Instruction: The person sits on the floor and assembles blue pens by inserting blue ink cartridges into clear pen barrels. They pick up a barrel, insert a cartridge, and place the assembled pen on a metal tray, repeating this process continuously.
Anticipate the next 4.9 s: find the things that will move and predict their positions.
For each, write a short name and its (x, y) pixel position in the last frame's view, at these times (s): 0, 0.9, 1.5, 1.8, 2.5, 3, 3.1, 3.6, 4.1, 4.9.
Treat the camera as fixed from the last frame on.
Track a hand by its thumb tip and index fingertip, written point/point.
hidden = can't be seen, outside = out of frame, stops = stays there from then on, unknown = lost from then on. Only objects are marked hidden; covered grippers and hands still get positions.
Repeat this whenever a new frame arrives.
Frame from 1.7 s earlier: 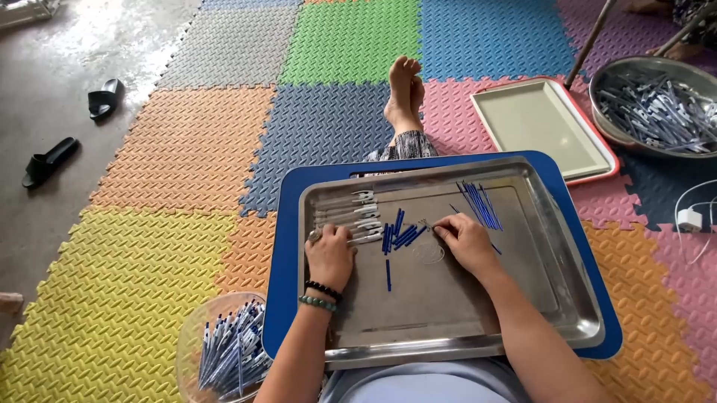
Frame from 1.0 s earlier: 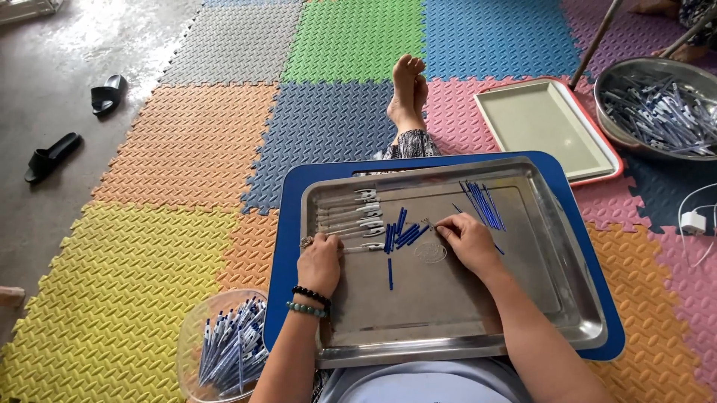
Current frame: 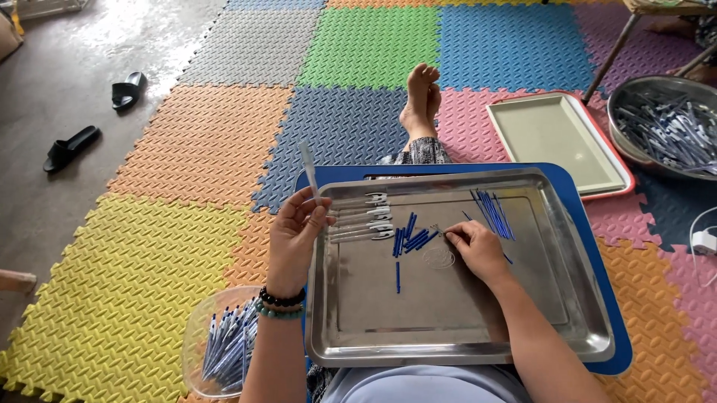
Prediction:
clear pen barrel with white clip: (311, 177) (422, 264) (423, 270) (422, 273) (420, 274) (410, 253) (404, 249) (408, 260) (415, 272) (408, 285)
thin blue ink cartridge: hidden hidden hidden hidden hidden (475, 221) (476, 223) (480, 220) (448, 228) (444, 239)
left hand: (322, 209)/(315, 189) (420, 269)/(428, 253) (420, 274)/(429, 259) (422, 275)/(431, 259) (421, 269)/(433, 261) (408, 252)/(415, 237) (404, 247)/(408, 232) (411, 259)/(409, 229) (414, 275)/(425, 240) (412, 285)/(431, 256)
right hand: (448, 233)/(447, 233) (450, 224)/(452, 222) (440, 229)/(442, 229) (440, 230)/(441, 232) (439, 237)/(438, 238) (466, 222)/(469, 217) (474, 229)/(483, 218) (474, 220)/(477, 218) (446, 229)/(445, 227) (429, 254)/(430, 248)

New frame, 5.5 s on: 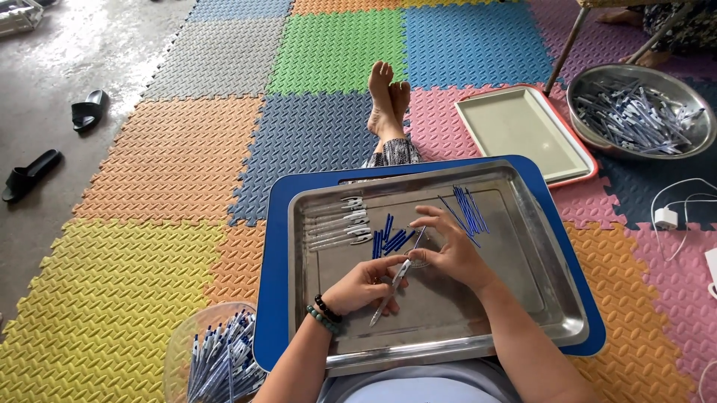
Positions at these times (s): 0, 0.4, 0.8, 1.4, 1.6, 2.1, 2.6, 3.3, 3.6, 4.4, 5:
clear pen barrel with white clip: (391, 291) (383, 275) (368, 255) (372, 262) (374, 268) (383, 273) (383, 274) (387, 283) (389, 282) (394, 275) (392, 275)
thin blue ink cartridge: (417, 243) (387, 261) (370, 261) (373, 269) (374, 273) (384, 279) (383, 280) (387, 287) (388, 287) stops
short blue pen plunger: hidden hidden (378, 281) (387, 251) (387, 253) (391, 249) (396, 244) (409, 232) stops
left hand: (394, 293)/(411, 258) (384, 277)/(392, 236) (367, 255)/(361, 215) (374, 254)/(371, 224) (379, 254)/(374, 228) (390, 262)/(386, 236) (391, 261)/(387, 236) (399, 269)/(398, 243) (400, 272)/(399, 252) (397, 281)/(404, 258) (397, 277)/(405, 258)
right hand: (408, 258)/(410, 227) (399, 250)/(397, 219) (382, 280)/(374, 279) (399, 251)/(392, 250) (395, 257)/(391, 251) (393, 256)/(392, 245) (393, 255)/(391, 244) (407, 240)/(412, 213) (400, 246)/(405, 220) (411, 228)/(410, 221) (411, 232)/(407, 233)

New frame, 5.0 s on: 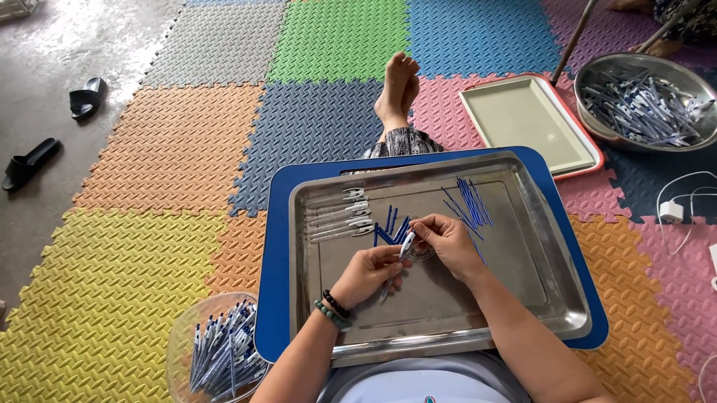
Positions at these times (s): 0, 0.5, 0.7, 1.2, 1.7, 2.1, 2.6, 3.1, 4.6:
clear pen barrel with white clip: (395, 266) (397, 266) (396, 264) (365, 238) (274, 233) (221, 333) (217, 375) hidden hidden
clear pen barrel with white clip: (342, 234) (342, 234) (342, 234) (342, 234) (342, 234) (342, 234) (363, 234) (369, 243) (410, 268)
thin blue ink cartridge: (393, 273) (395, 273) (394, 270) (367, 246) hidden hidden hidden hidden hidden
short blue pen plunger: (412, 228) (414, 229) (413, 228) (354, 203) hidden hidden hidden hidden hidden
tiny metal spring: hidden hidden hidden hidden hidden hidden (425, 222) (425, 221) (410, 233)
left hand: (400, 269)/(408, 250) (401, 267)/(410, 250) (400, 266)/(407, 249) (364, 237)/(360, 216) (286, 234)/(276, 218) (227, 321)/(211, 311) (353, 242)/(353, 230) (356, 248)/(356, 239) (403, 265)/(406, 235)
right hand: (415, 223)/(410, 224) (413, 225)/(410, 228) (416, 222)/(411, 222) (431, 220)/(434, 217) (432, 228)/(437, 228) (434, 229)/(434, 224) (434, 232)/(430, 223) (434, 230)/(431, 221) (411, 232)/(410, 237)

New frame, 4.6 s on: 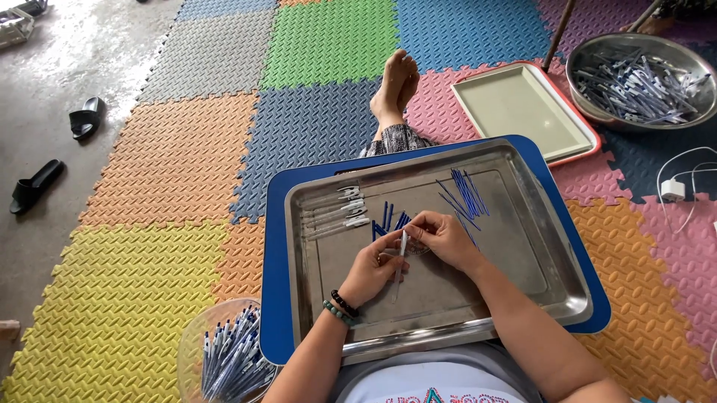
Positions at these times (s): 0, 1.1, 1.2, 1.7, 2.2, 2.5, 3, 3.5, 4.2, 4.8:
clear pen barrel with white clip: (400, 262) (374, 262) (373, 262) (379, 262) (383, 272) (380, 278) (388, 279) (386, 278) (379, 264) (377, 261)
thin blue ink cartridge: (459, 216) (453, 207) (452, 208) (423, 223) (418, 222) (414, 231) (416, 219) (414, 223) (387, 260) (385, 265)
left hand: (400, 261)/(402, 231) (385, 245)/(382, 217) (385, 245)/(382, 219) (391, 252)/(388, 222) (400, 263)/(403, 238) (397, 268)/(404, 248) (399, 272)/(409, 248) (399, 273)/(409, 249) (392, 255)/(394, 224) (386, 252)/(379, 214)
right hand: (405, 228)/(405, 232) (459, 217)/(463, 218) (458, 219)/(463, 220) (416, 224)/(410, 219) (407, 237)/(407, 233) (406, 244)/(405, 239) (408, 250)/(408, 225) (413, 223)/(415, 196) (404, 227)/(393, 223) (402, 234)/(389, 224)

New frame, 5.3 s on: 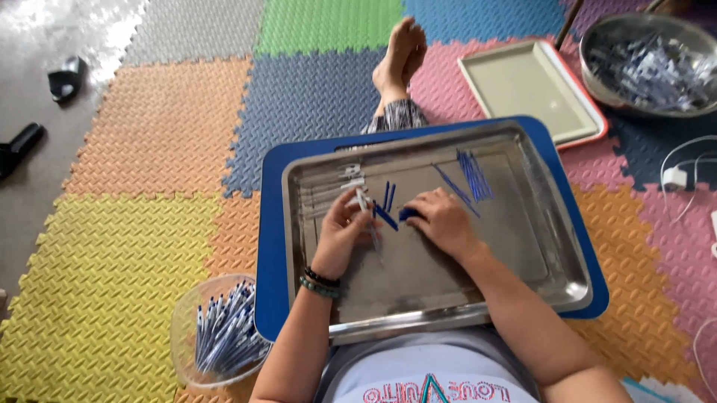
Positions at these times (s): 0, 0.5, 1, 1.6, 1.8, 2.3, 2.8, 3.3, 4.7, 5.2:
clear pen barrel with white clip: (370, 224) (376, 231) (386, 240) (384, 245) (386, 244) (384, 241) (385, 233) (387, 233) (208, 325) hidden
thin blue ink cartridge: (372, 231) (377, 238) (385, 245) (381, 250) (382, 250) hidden hidden hidden hidden hidden
short blue pen plunger: (408, 215) (410, 214) (408, 209) (410, 211) (415, 204) (413, 208) (417, 203) (417, 206) hidden hidden
left hand: (367, 213)/(360, 188) (378, 224)/(372, 198) (391, 239)/(392, 211) (389, 241)/(396, 219) (392, 242)/(399, 224) (391, 239)/(398, 229) (386, 235)/(392, 226) (388, 233)/(395, 227) (211, 323)/(212, 325) (239, 225)/(233, 213)
right hand: (406, 220)/(406, 206) (414, 216)/(418, 209) (410, 207)/(409, 204) (414, 206)/(412, 205) (417, 202)/(419, 195) (416, 202)/(416, 197) (421, 195)/(418, 196) (415, 200)/(414, 204) (433, 206)/(435, 199) (430, 203)/(430, 196)

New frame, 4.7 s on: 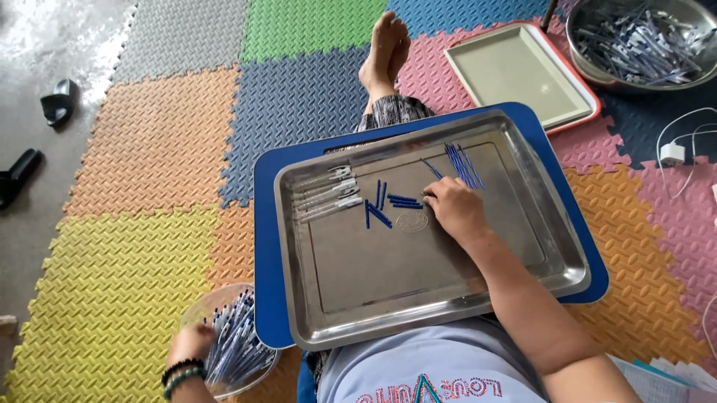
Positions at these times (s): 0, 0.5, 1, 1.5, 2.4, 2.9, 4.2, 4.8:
clear pen barrel with white clip: (333, 209) (333, 209) (334, 210) (335, 209) (401, 237) stops
tiny metal spring: hidden hidden hidden (410, 206) (410, 191) (403, 203) stops
left hand: (216, 332)/(217, 334) (233, 234)/(226, 223) (331, 218)/(329, 207) (337, 218)/(332, 212) (399, 244)/(396, 199) (407, 237)/(402, 205) (403, 239)/(405, 208) (401, 237)/(400, 207)
right hand: (426, 200)/(427, 193) (422, 197)/(422, 190) (418, 200)/(415, 193) (412, 208)/(410, 202) (414, 187)/(411, 183) (402, 201)/(402, 192) (406, 200)/(407, 194) (401, 202)/(401, 205)

